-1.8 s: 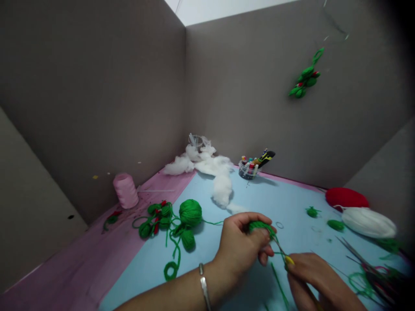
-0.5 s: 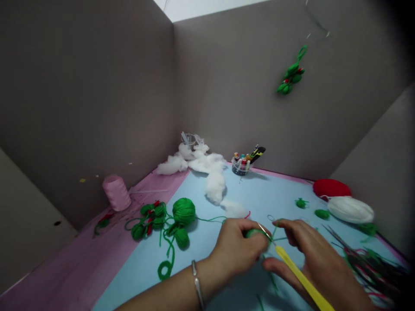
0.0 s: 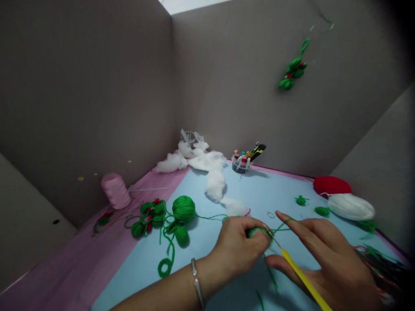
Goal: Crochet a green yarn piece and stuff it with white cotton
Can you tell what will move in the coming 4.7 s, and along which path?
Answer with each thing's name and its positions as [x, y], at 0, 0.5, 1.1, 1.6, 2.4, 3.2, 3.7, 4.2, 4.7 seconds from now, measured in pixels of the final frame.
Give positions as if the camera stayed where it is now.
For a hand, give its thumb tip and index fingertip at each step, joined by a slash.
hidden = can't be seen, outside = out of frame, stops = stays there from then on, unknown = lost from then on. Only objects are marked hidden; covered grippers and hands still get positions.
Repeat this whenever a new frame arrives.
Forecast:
green yarn piece with white cotton filling: [258, 232] [255, 231] [253, 228] [252, 223] [251, 220] [259, 229] [261, 243] [260, 246] [261, 250]
yellow-handled crochet hook: [305, 279] [307, 280] [305, 277] [310, 257] [303, 268] [316, 241] [329, 250] [339, 253] [326, 246]
left hand: [264, 238]/[272, 247] [263, 237]/[265, 249] [262, 230]/[268, 242] [259, 225]/[261, 239] [259, 220]/[266, 226] [267, 234]/[276, 235] [272, 243]/[270, 245] [270, 245]/[270, 248] [272, 253]/[274, 257]
right hand: [271, 251]/[279, 217] [264, 250]/[275, 225] [272, 242]/[271, 237] [284, 236]/[276, 231] [282, 245]/[271, 224] [296, 232]/[284, 237] [301, 247]/[285, 236] [314, 252]/[294, 243] [312, 243]/[292, 246]

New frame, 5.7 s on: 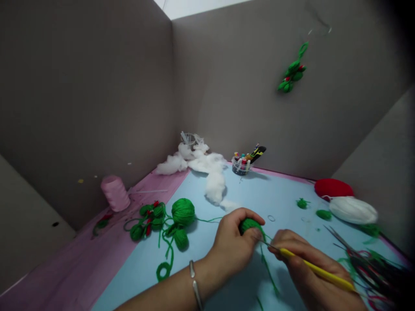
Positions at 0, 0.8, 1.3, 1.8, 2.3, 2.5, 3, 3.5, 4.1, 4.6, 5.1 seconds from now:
yellow-handled crochet hook: [314, 269] [300, 271] [295, 272] [291, 274] [289, 277] [289, 275] [289, 271] [292, 274] [293, 274] [302, 271] [322, 259]
left hand: [258, 236]/[263, 226] [253, 228]/[258, 216] [258, 229]/[258, 218] [258, 228]/[259, 218] [259, 231]/[258, 218] [260, 229]/[259, 218] [263, 234]/[267, 225] [260, 239]/[274, 242] [258, 238]/[269, 244] [255, 232]/[266, 228] [262, 240]/[271, 237]
right hand: [284, 256]/[274, 254] [275, 265]/[266, 241] unknown

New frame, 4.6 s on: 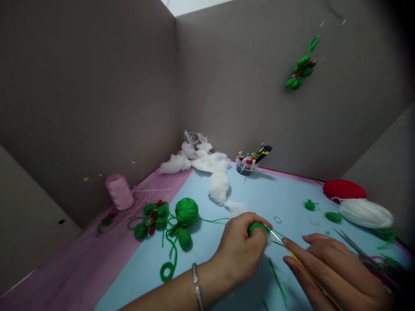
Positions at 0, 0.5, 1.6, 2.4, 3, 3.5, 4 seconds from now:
green yarn piece with white cotton filling: [258, 229] [262, 232] [263, 251] [266, 258] [269, 236] [261, 229] [260, 228]
yellow-handled crochet hook: [313, 276] [334, 265] [338, 264] [343, 260] [336, 264] [331, 283] hidden
left hand: [261, 234]/[273, 230] [268, 242]/[278, 240] [278, 253]/[273, 253] [280, 259]/[274, 260] [285, 248]/[276, 237] [268, 237]/[272, 231] [265, 236]/[271, 230]
right hand: [294, 262]/[280, 253] [299, 252]/[284, 242] [308, 259]/[289, 247] [326, 254]/[302, 255] [300, 244]/[292, 238] [300, 266]/[283, 252] unknown

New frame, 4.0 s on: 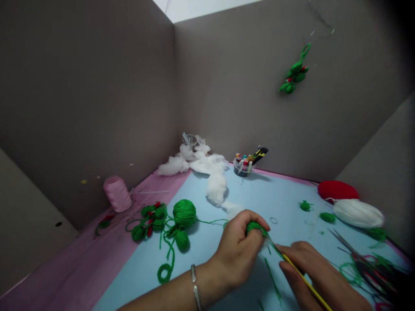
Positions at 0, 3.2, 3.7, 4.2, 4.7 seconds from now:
yellow-handled crochet hook: hidden [286, 270] [289, 270] [292, 265] [301, 262]
left hand: [260, 236]/[266, 230] [260, 238]/[270, 235] [266, 242]/[277, 245] [263, 240]/[273, 246] [256, 235]/[267, 239]

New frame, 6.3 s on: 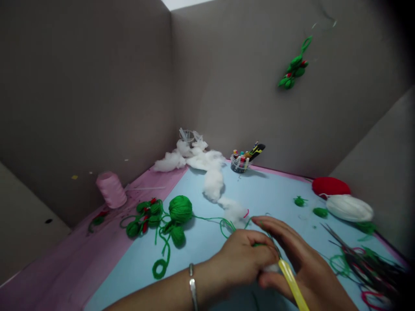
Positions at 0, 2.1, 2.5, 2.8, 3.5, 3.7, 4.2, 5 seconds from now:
green yarn piece with white cotton filling: [267, 257] [258, 255] [256, 253] [260, 262] [256, 238] [258, 238] stops
yellow-handled crochet hook: [293, 287] [340, 256] [331, 253] [339, 260] [319, 255] [315, 252] [312, 258] [306, 267]
left hand: [275, 256]/[275, 260] [274, 259]/[265, 258] [267, 257]/[261, 254] [275, 270]/[267, 269] [262, 241]/[259, 228] [266, 246]/[262, 231] [271, 235]/[273, 234] [266, 244]/[265, 240]
right hand: [260, 270]/[262, 225] [307, 249]/[297, 255] [300, 243]/[291, 255] [311, 257]/[298, 263] [286, 238]/[279, 243] [290, 244]/[279, 238] unknown

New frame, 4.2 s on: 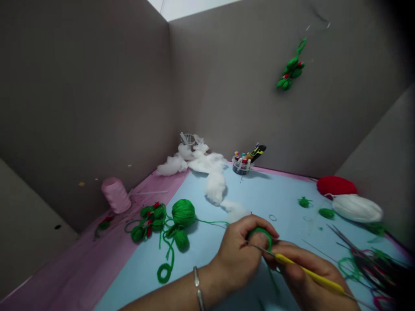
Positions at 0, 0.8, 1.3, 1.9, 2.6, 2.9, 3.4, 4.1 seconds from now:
green yarn piece with white cotton filling: [261, 238] [260, 237] [265, 239] [274, 246] [266, 242] [271, 245] [263, 235] [268, 240]
yellow-handled crochet hook: [315, 260] [311, 269] [314, 276] [308, 275] [299, 273] [308, 272] [305, 268] [301, 273]
left hand: [273, 236]/[275, 236] [268, 246]/[268, 242] [270, 249]/[270, 229] [277, 257]/[281, 230] [274, 254]/[275, 227] [289, 268]/[283, 232] [266, 238]/[277, 228] [274, 245]/[281, 239]

